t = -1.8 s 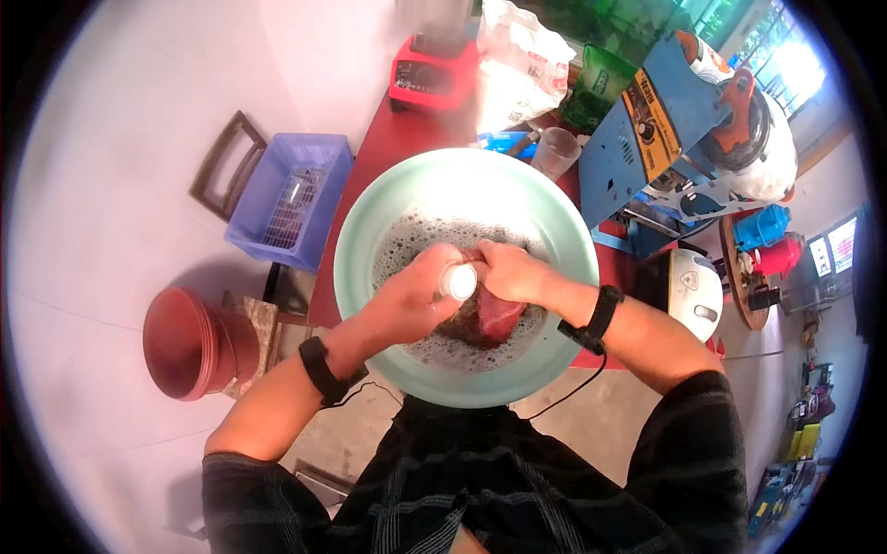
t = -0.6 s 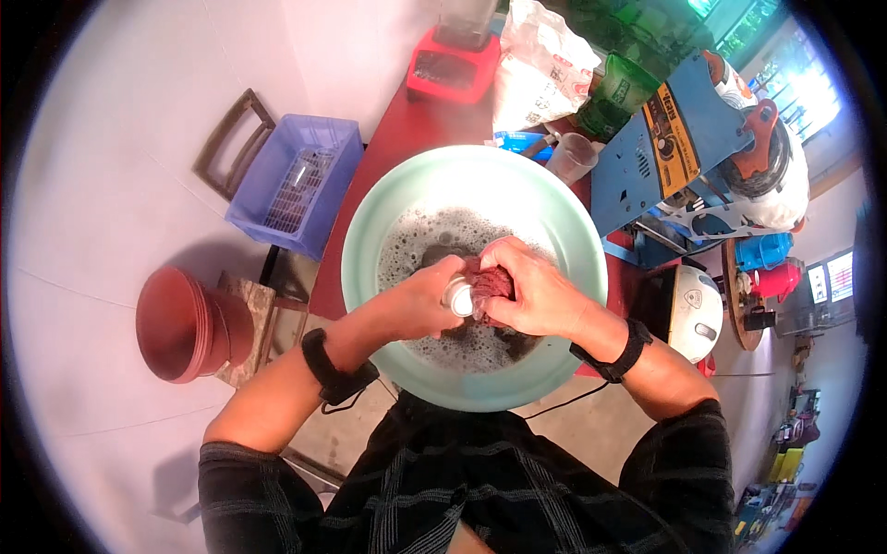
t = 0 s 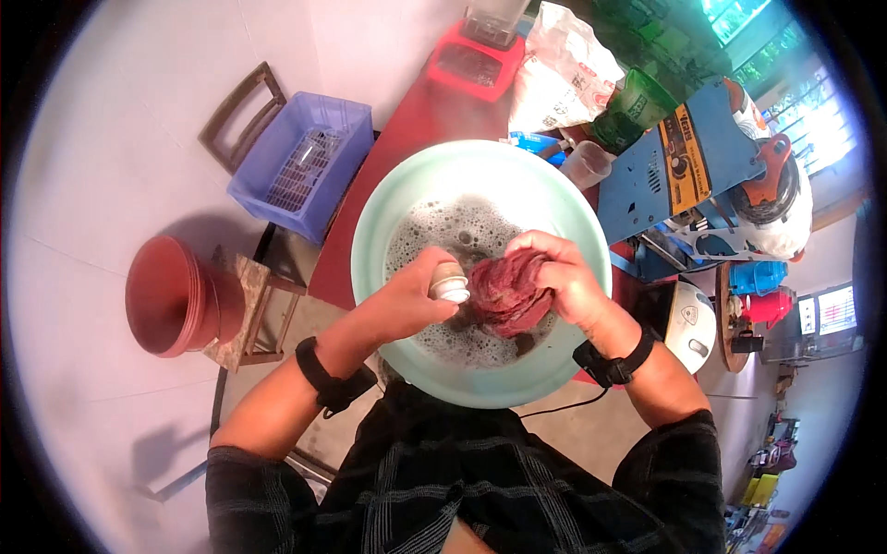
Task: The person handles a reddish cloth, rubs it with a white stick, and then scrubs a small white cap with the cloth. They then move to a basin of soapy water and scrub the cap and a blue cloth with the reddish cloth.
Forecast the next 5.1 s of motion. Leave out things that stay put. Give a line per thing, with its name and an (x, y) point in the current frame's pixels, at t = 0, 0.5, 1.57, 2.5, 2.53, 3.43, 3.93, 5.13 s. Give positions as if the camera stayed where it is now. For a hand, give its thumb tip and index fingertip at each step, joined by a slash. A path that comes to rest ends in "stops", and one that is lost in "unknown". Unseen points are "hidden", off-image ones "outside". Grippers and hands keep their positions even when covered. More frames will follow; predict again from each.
small white-capped beige cylinder: (449, 283) (454, 305) (459, 316) (449, 275) (450, 275) (446, 282) (439, 274) (449, 290)
reddish cloth: (509, 291) (493, 307) (487, 302) (490, 307) (499, 303) (481, 303) (496, 300) (493, 324)
left hand: (456, 309)/(458, 268) (468, 319)/(461, 293) (469, 324)/(477, 295) (458, 295)/(457, 265) (460, 295)/(459, 264) (457, 305)/(461, 266) (448, 286)/(455, 259) (466, 314)/(461, 272)
right hand: (531, 283)/(507, 261) (479, 301)/(467, 285) (473, 302)/(468, 296) (488, 297)/(482, 288) (496, 283)/(491, 273) (472, 291)/(466, 284) (483, 284)/(481, 277) (473, 296)/(467, 293)

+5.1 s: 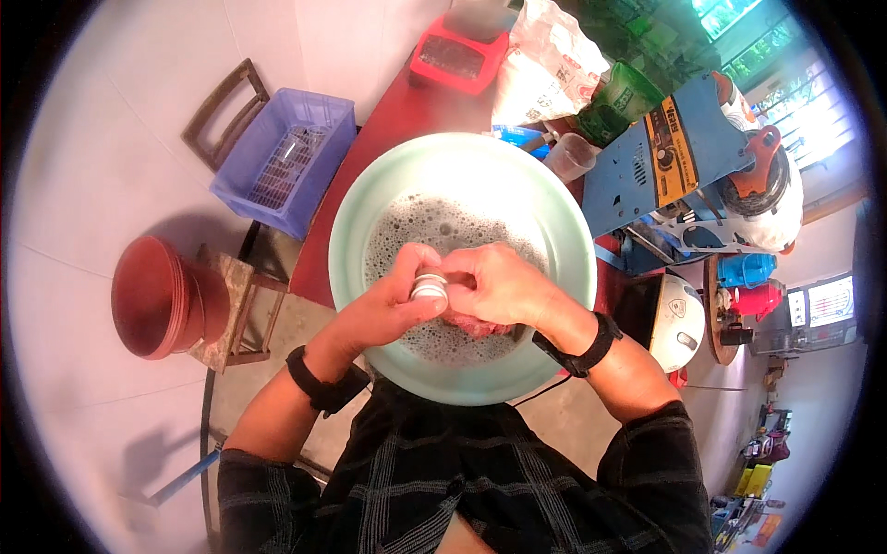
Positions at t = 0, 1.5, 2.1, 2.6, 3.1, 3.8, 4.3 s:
small white-capped beige cylinder: (430, 285) (419, 274) (419, 278) (432, 286) (421, 273) (421, 284) (453, 300)
reddish cloth: (475, 320) (453, 316) (455, 328) (461, 333) (443, 333) (439, 339) (463, 355)
left hand: (447, 310)/(442, 267) (427, 280)/(429, 254) (423, 276)/(428, 263) (444, 299)/(444, 278) (425, 259)/(430, 265) (421, 274)/(427, 272) (455, 302)/(456, 287)
right hand: (454, 291)/(448, 288) (442, 280)/(440, 272) (441, 290)/(436, 272) (453, 284)/(447, 275) (432, 292)/(432, 268) (434, 285)/(423, 271) (467, 303)/(449, 281)

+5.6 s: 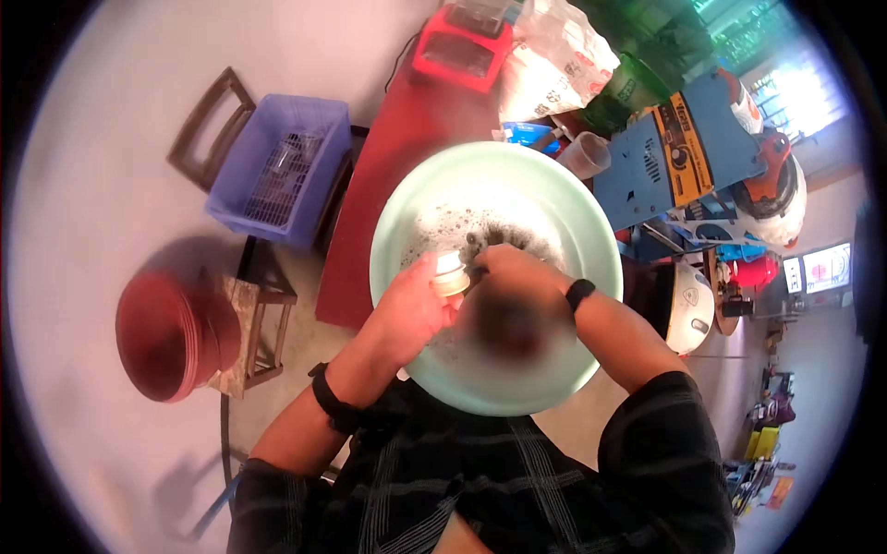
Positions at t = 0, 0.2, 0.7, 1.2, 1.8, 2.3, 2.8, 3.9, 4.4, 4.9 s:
small white-capped beige cylinder: (449, 274) (455, 269) hidden hidden hidden (485, 298) hidden (485, 302) (483, 304) (482, 297)
blue cloth: hidden (513, 281) (501, 299) (500, 308) (510, 318) (516, 315) (509, 306) (515, 325) stops
left hand: (430, 252)/(466, 260) (437, 249)/(462, 253) (494, 284)/(512, 279) (489, 282)/(505, 273) (512, 323)/(506, 286) (494, 322)/(497, 282) (503, 316)/(504, 276) (485, 325)/(496, 292) (484, 322)/(492, 293) (492, 314)/(494, 283)
right hand: (488, 281)/(488, 274) (521, 271)/(514, 266) (511, 268)/(514, 267) (520, 270)/(517, 258) (515, 301)/(509, 281) (526, 265)/(517, 265) (510, 294)/(512, 276) (513, 290)/(516, 277) (507, 298)/(510, 281) (509, 300)/(510, 280)

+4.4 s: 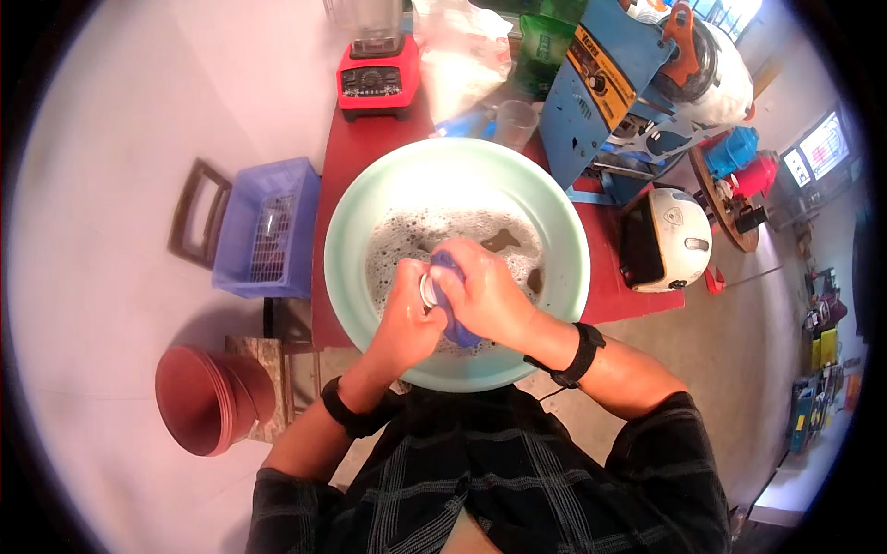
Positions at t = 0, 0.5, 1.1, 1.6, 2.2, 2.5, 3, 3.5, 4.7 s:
small white-capped beige cylinder: (430, 288) (428, 282) (427, 276) (420, 266) (428, 278) (435, 289) (444, 278) (449, 295) (446, 302)
blue cloth: (453, 299) (450, 294) (449, 292) (470, 293) (472, 305) (480, 308) (481, 320) (484, 326) (478, 329)
left hand: (438, 305)/(434, 276) (444, 295)/(434, 267) (438, 287)/(432, 260) (435, 283)/(417, 246) (439, 299)/(429, 261) (443, 305)/(438, 269) (450, 306)/(443, 260) (456, 323)/(453, 277) (456, 322)/(445, 284)
right hand: (440, 274)/(441, 259) (443, 275)/(438, 257) (442, 265)/(438, 250) (457, 249)/(449, 242) (451, 278)/(442, 275) (456, 280)/(457, 285) (462, 275)/(449, 272) (457, 294)/(453, 284) (458, 293)/(446, 280)

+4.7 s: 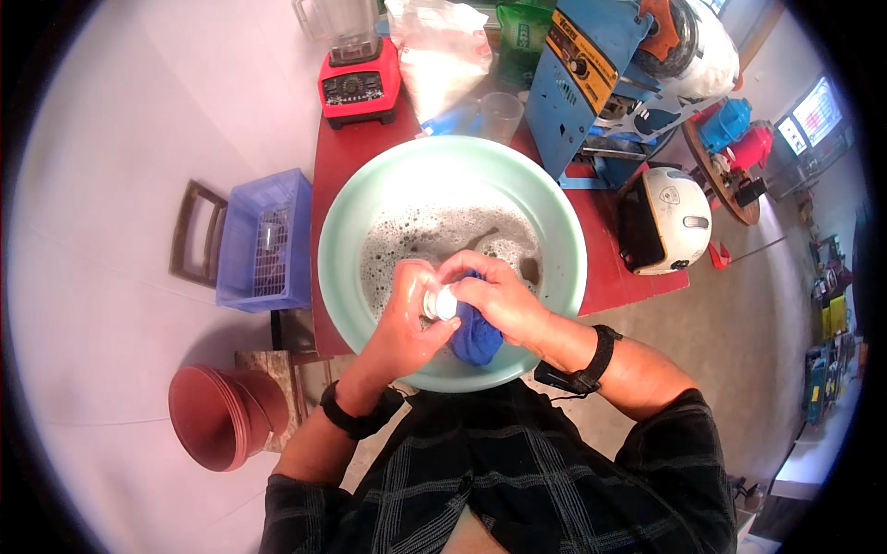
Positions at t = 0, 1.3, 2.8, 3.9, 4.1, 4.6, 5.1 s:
left hand: (452, 323)/(437, 286) (449, 321)/(443, 287) (443, 317)/(435, 289) (441, 322)/(428, 259) (424, 288)/(438, 276) (416, 277)/(428, 276) (419, 290)/(423, 274)
right hand: (450, 294)/(438, 281) (447, 304)/(435, 286) (447, 299)/(431, 283) (450, 300)/(433, 289) (444, 311)/(427, 297) (435, 299)/(427, 279) (439, 293)/(430, 275)

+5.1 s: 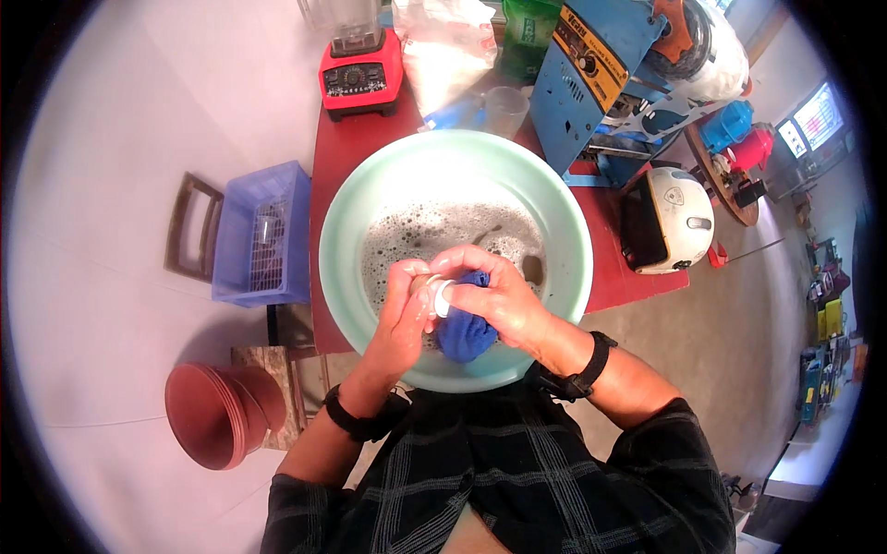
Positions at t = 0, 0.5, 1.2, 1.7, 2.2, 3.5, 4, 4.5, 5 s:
left hand: (426, 289)/(429, 272) (433, 297)/(434, 275) (443, 307)/(433, 270) (453, 313)/(439, 281) (432, 288)/(442, 283) (432, 301)/(440, 283) (430, 303)/(433, 275) (434, 313)/(430, 279) (426, 290)/(441, 283)
right hand: (447, 293)/(438, 274) (458, 290)/(443, 274) (458, 286)/(440, 273) (461, 299)/(441, 291) (453, 313)/(439, 283) (453, 308)/(436, 293) (459, 305)/(438, 287) (467, 300)/(438, 285) (448, 309)/(430, 284)

